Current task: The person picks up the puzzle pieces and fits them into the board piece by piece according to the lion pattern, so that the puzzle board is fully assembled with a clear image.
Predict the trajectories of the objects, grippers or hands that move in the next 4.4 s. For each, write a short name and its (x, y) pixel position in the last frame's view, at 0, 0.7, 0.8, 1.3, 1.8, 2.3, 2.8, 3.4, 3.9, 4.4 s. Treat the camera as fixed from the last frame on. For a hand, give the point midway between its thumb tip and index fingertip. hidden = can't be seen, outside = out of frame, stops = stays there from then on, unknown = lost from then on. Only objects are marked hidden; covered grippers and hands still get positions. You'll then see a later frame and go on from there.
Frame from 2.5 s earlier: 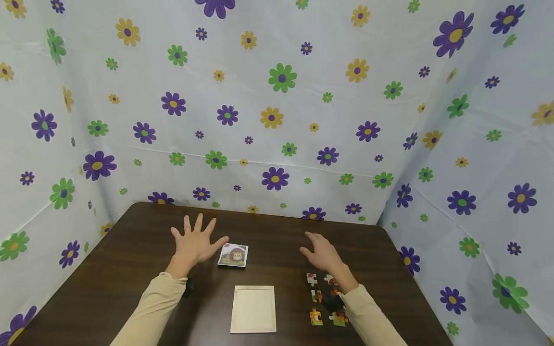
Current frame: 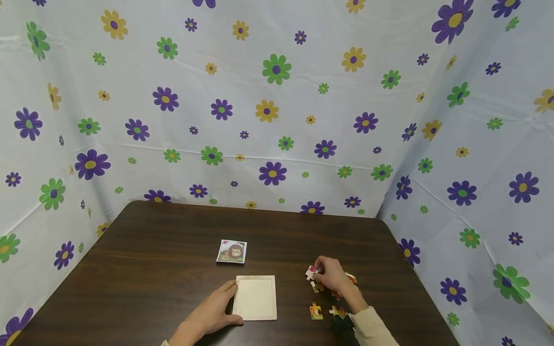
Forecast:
white puzzle piece with pink mark: (312, 273) (285, 265) (275, 271) (249, 285) (245, 286) stops
right hand: (314, 276) (286, 269) (276, 273) (249, 285) (243, 292) (240, 292) (240, 293) (241, 291) stops

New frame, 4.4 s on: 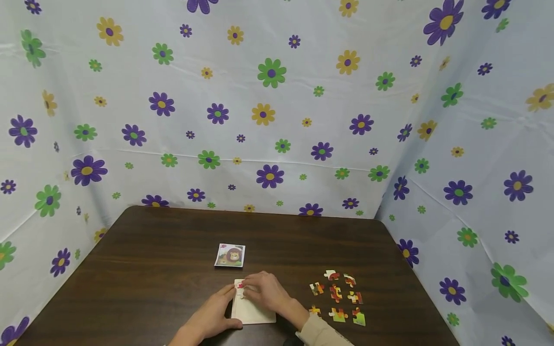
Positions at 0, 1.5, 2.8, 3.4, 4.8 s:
white puzzle piece with brown mane arc: (332, 276) (330, 275) (331, 274) (320, 257) (256, 287)
right hand: (242, 291) (329, 278) (330, 279) (320, 260) (257, 288)

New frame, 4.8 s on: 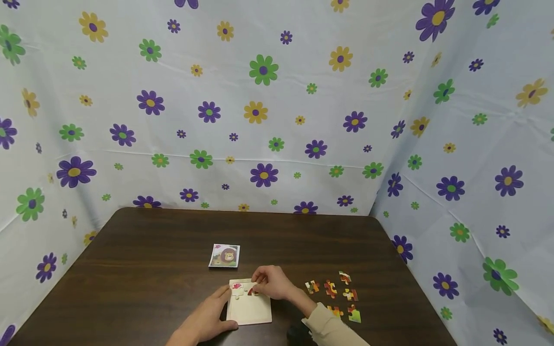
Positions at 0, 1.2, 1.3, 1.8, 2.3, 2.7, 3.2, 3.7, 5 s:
right hand: (252, 289) (249, 290) (247, 290) (243, 295) (243, 296) (241, 295) (242, 294) (243, 294) (342, 277)

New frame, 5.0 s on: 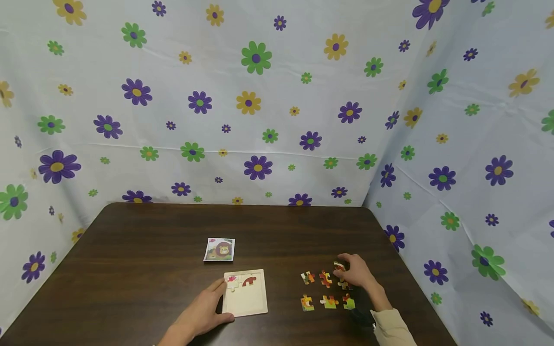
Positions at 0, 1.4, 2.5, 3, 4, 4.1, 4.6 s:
right hand: (337, 268) (338, 266) (243, 280) (244, 280) (237, 285) stops

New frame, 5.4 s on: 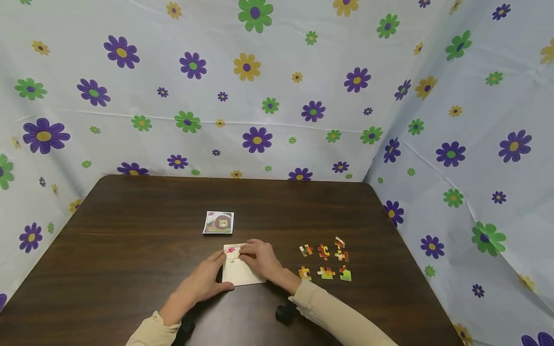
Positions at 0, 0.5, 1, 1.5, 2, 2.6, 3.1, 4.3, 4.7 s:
dark green and brown corner puzzle piece: (340, 243) (340, 243) (340, 243) (341, 241) (331, 235) (274, 243) (258, 251) stops
right hand: (237, 258) (305, 226) (340, 241) (340, 243) (331, 233) (272, 240) (255, 250) stops

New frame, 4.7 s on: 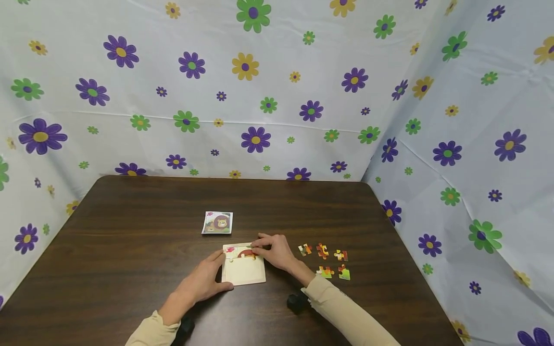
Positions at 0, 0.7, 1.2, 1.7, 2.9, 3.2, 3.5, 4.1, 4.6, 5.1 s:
white, green and orange edge puzzle piece: (306, 250) (306, 250) (306, 250) (306, 250) (306, 248) (306, 246) (308, 244) (301, 228) (269, 234) (243, 255)
right hand: (250, 251) (250, 255) (249, 256) (264, 239) (307, 252) (306, 250) (306, 249) (300, 230) (268, 237) (242, 257)

